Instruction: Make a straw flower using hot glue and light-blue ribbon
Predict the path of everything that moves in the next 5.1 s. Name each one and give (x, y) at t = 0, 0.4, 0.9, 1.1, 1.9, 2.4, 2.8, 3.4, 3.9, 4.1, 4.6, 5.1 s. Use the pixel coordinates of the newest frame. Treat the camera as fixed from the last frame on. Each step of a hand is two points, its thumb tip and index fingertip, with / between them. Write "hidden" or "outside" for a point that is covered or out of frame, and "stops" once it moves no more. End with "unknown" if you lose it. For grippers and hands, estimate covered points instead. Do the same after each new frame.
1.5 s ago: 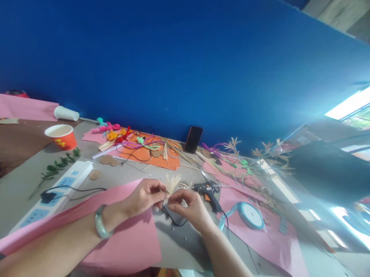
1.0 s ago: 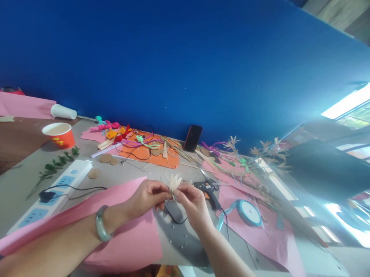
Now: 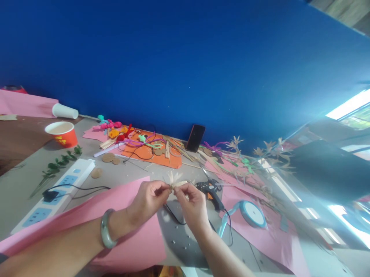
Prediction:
pale straw flower: (174, 182) (173, 181) (171, 181) (171, 181) (169, 180) (165, 172) (167, 176) (166, 180) (166, 180) (167, 179) stops
left hand: (170, 190)/(170, 196) (168, 188)/(168, 195) (167, 189)/(167, 195) (167, 188)/(167, 194) (166, 187)/(166, 193) (167, 179)/(166, 181) (169, 180)/(169, 185) (166, 183)/(172, 191) (165, 186)/(172, 191) (166, 189)/(174, 195) (170, 186)/(167, 190) (173, 189)/(169, 189)
right hand: (176, 187)/(175, 194) (174, 186)/(172, 193) (172, 185)/(170, 191) (172, 185)/(170, 191) (170, 184)/(168, 188) (170, 186)/(172, 183) (169, 185)/(168, 189) (170, 186)/(168, 191) (168, 187)/(167, 194) (168, 189)/(169, 195) (167, 189)/(167, 197) (169, 188)/(168, 193)

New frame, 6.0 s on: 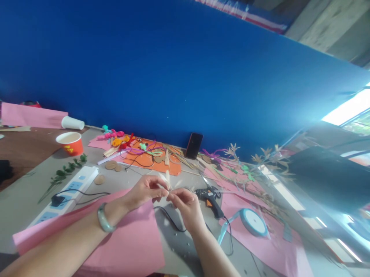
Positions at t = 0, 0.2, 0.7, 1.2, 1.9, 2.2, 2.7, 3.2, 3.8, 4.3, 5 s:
pale straw flower: (167, 182) (168, 182) (170, 184) (171, 187) (173, 188) (172, 188) (168, 181) (165, 175) (162, 173) (167, 180) (171, 188)
left hand: (169, 192)/(167, 192) (170, 191)/(167, 193) (168, 189)/(166, 194) (167, 194)/(166, 199) (167, 196)/(161, 206) (167, 196)/(163, 206) (168, 189)/(165, 192) (165, 184)/(163, 187) (163, 182)/(161, 186) (167, 188)/(165, 191) (172, 199)/(168, 200)
right hand: (169, 194)/(168, 198) (170, 194)/(169, 198) (170, 196)/(171, 196) (174, 192)/(173, 199) (175, 191)/(173, 198) (174, 191)/(172, 197) (175, 190)/(175, 192) (174, 192)/(171, 195) (172, 213)/(175, 224) (168, 196)/(168, 198) (175, 204)/(172, 209)

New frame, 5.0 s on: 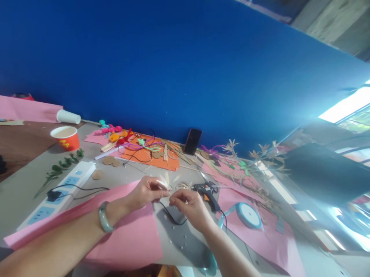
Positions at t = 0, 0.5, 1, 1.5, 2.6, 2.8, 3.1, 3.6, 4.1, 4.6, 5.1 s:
pale straw flower: (169, 183) (162, 176) (156, 169) (158, 171) (165, 177) (164, 176) (165, 176) (165, 176) (165, 177) stops
single straw petal: (177, 179) (177, 179) (177, 179) (177, 178) (172, 177) (171, 174) (172, 173) (170, 175) (169, 175) (169, 173) (172, 176)
left hand: (170, 194)/(166, 195) (167, 184)/(165, 186) (162, 174)/(161, 178) (163, 177)/(162, 182) (168, 185)/(167, 190) (166, 184)/(166, 186) (167, 184)/(165, 185) (166, 183)/(164, 183) (166, 185)/(165, 186) (167, 183)/(166, 186) (168, 186)/(164, 186)
right hand: (173, 199)/(171, 204) (192, 188)/(193, 191) (193, 193)/(197, 204) (184, 176)/(180, 176) (171, 183)/(170, 187) (170, 183)/(168, 186) (169, 182)/(167, 185) (168, 183)/(166, 187) (168, 183)/(165, 187) (169, 183)/(167, 187) (170, 186)/(168, 189)

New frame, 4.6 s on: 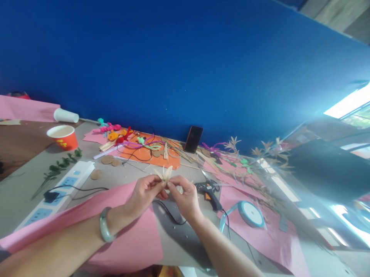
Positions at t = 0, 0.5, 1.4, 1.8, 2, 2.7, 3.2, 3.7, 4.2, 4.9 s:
single straw petal: (169, 172) (173, 175) (173, 177) (171, 176) (173, 177) (178, 180) (177, 179) hidden hidden (178, 176)
left hand: (167, 182)/(166, 186) (168, 186)/(164, 186) (169, 188)/(163, 190) (168, 187)/(163, 191) (168, 186)/(164, 190) (171, 193)/(170, 193) (171, 191)/(170, 191) (170, 190)/(169, 190) (172, 192)/(164, 189) (171, 191)/(167, 192)
right hand: (169, 183)/(167, 187) (171, 185)/(168, 189) (171, 187)/(167, 190) (170, 187)/(169, 192) (174, 187)/(173, 186) (174, 184)/(174, 190) (175, 182)/(175, 187) (175, 181)/(174, 185) (172, 182)/(173, 188) (173, 182)/(175, 188)

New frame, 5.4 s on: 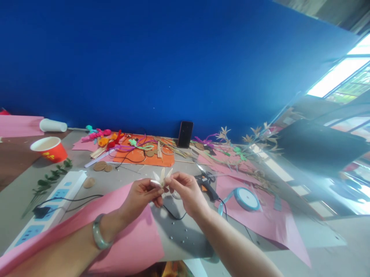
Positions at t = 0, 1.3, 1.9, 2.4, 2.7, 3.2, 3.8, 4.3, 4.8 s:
pale straw flower: (162, 179) (161, 177) (162, 178) (163, 178) (161, 178) (161, 179) (150, 166) (141, 164) (141, 163)
black hot glue gun: (206, 185) (205, 182) (212, 188) (191, 196) (188, 194) (190, 194) (188, 178) (168, 175) (163, 177)
single straw petal: (169, 173) (169, 173) (170, 174) (171, 174) (167, 173) (153, 205) stops
left hand: (163, 189)/(162, 191) (162, 185)/(161, 188) (163, 186)/(161, 188) (163, 186)/(163, 189) (163, 186)/(162, 190) (163, 186)/(162, 190) (154, 173)/(152, 176) (146, 166)/(144, 169) (146, 166)/(144, 169)
right hand: (165, 177)/(168, 186) (208, 191)/(210, 190) (205, 200)/(204, 203) (188, 206)/(189, 215) (185, 206)/(190, 217) (186, 204)/(197, 219) (178, 189)/(183, 193) (159, 195)/(164, 187) (160, 195)/(161, 190)

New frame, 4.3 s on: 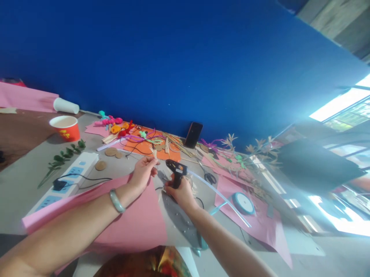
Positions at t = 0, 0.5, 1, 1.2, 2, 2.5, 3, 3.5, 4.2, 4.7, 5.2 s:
pale straw flower: (154, 155) (154, 155) (168, 161) (175, 173) (176, 175) (178, 179) (177, 171) (178, 172) (176, 173) stops
black hot glue gun: (177, 170) (173, 171) (206, 163) (219, 164) (205, 167) (202, 167) (209, 166) (206, 163) stops
single straw petal: (160, 195) (161, 194) (177, 181) (185, 178) (185, 176) (186, 179) (181, 166) (181, 169) (180, 169) (181, 171) (183, 171)
left hand: (160, 158)/(155, 161) (159, 158)/(155, 161) (170, 168)/(168, 173) (176, 180)/(171, 184) (173, 181)/(174, 181) (173, 183)/(176, 183) (178, 180)/(171, 180) (179, 181)/(174, 180) (179, 183)/(173, 182) (178, 185)/(171, 183) (177, 186)/(172, 185)
right hand: (166, 187)/(171, 180) (166, 187)/(168, 183) (184, 175)/(191, 173) (191, 175)/(198, 174) (183, 174)/(187, 177) (180, 175)/(185, 178) (185, 174)/(193, 176) stops

